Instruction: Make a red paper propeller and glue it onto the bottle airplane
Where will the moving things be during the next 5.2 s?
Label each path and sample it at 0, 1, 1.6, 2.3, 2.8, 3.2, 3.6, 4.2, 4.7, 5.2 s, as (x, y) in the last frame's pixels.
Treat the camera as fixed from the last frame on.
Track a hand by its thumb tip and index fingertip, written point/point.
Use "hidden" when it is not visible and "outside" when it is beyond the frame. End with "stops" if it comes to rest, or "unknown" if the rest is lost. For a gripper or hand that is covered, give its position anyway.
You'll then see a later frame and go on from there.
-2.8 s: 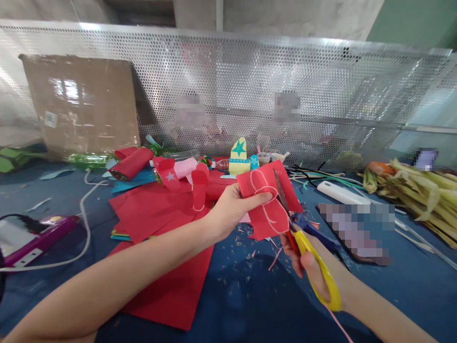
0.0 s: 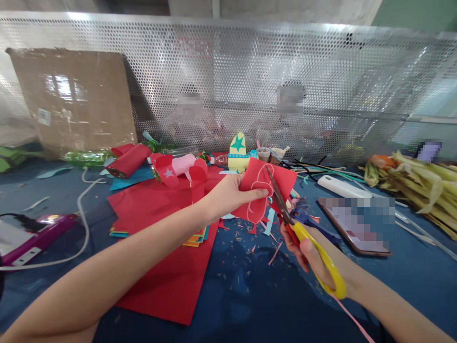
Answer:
right hand: (296, 239)/(287, 246) (298, 247)/(275, 236) (297, 243)/(282, 245) (299, 239)/(289, 247) (295, 241)/(287, 249) (300, 243)/(289, 249) (298, 241)/(291, 250) (297, 242)/(291, 250) (296, 243)/(292, 250) (296, 245)/(288, 247)

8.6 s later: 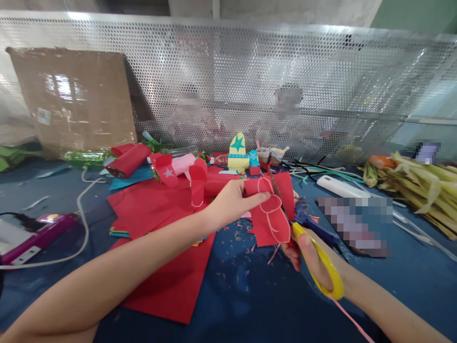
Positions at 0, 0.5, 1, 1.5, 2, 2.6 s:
red paper with propeller outline: (270, 208) (270, 208) (270, 208) (270, 209) (270, 207) (258, 206)
left hand: (271, 195)/(272, 202) (271, 194)/(271, 203) (272, 195)/(273, 201) (274, 195)/(274, 201) (272, 195)/(273, 201) (267, 186)/(262, 199)

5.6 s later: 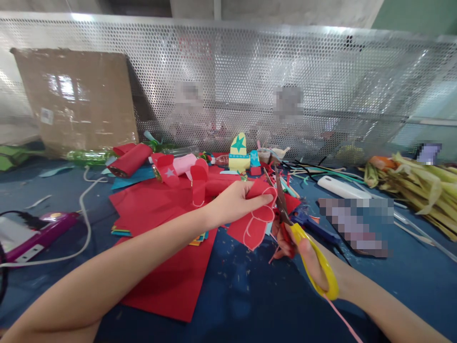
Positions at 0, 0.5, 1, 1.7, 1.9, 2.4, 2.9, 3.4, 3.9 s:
red paper with propeller outline: (256, 212) (256, 215) (254, 212) (245, 209) (250, 208) (269, 210) (272, 228) (260, 180) (255, 169)
scissors with yellow and red handles: hidden hidden (294, 228) (293, 226) (294, 218) (293, 212) (298, 208) (303, 212) (295, 220)
left hand: (273, 198)/(267, 206) (273, 198)/(267, 208) (273, 198)/(268, 205) (269, 200)/(265, 204) (266, 200)/(266, 200) (264, 198)/(262, 196) (270, 224)/(270, 219) (258, 187)/(256, 183) (256, 174)/(256, 174)

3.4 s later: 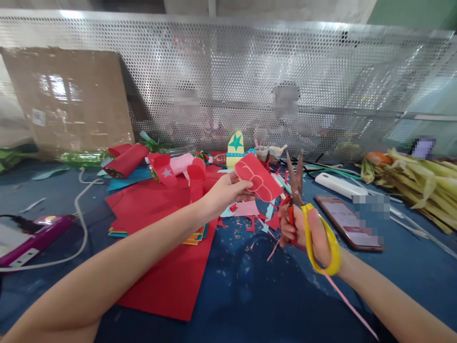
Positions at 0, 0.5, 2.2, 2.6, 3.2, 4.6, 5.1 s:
red paper with propeller outline: (257, 178) (252, 167) (256, 174) (257, 174) (255, 171) (248, 173) (248, 173)
scissors with yellow and red handles: (300, 209) (292, 217) (296, 219) (297, 219) (297, 218) (288, 223) (288, 223)
left hand: (255, 185)/(254, 181) (253, 172)/(253, 172) (264, 183)/(264, 181) (265, 183)/(263, 182) (263, 179)/(261, 181) (267, 187)/(266, 188) (268, 188)/(266, 191)
right hand: (312, 203)/(285, 218) (289, 221)/(273, 225) (292, 223)/(275, 227) (297, 225)/(279, 232) (295, 221)/(292, 237) (286, 231)/(277, 239) (287, 229)/(276, 238)

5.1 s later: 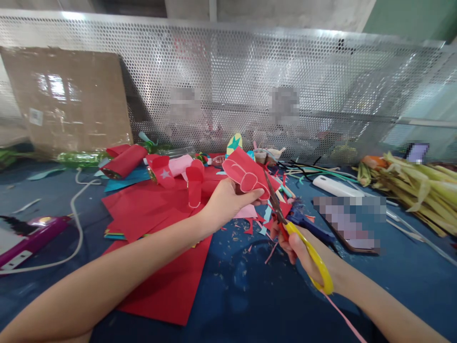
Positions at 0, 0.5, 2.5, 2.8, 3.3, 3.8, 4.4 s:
red paper with propeller outline: (247, 175) (248, 176) (254, 170) (253, 169) (252, 169) (253, 170) (260, 178)
left hand: (266, 191)/(265, 194) (268, 191)/(266, 193) (263, 188)/(259, 187) (260, 182)/(258, 190) (258, 181)/(257, 190) (257, 182)/(257, 189) (265, 188)/(262, 195)
right hand: (285, 232)/(274, 241) (286, 230)/(281, 248) unknown

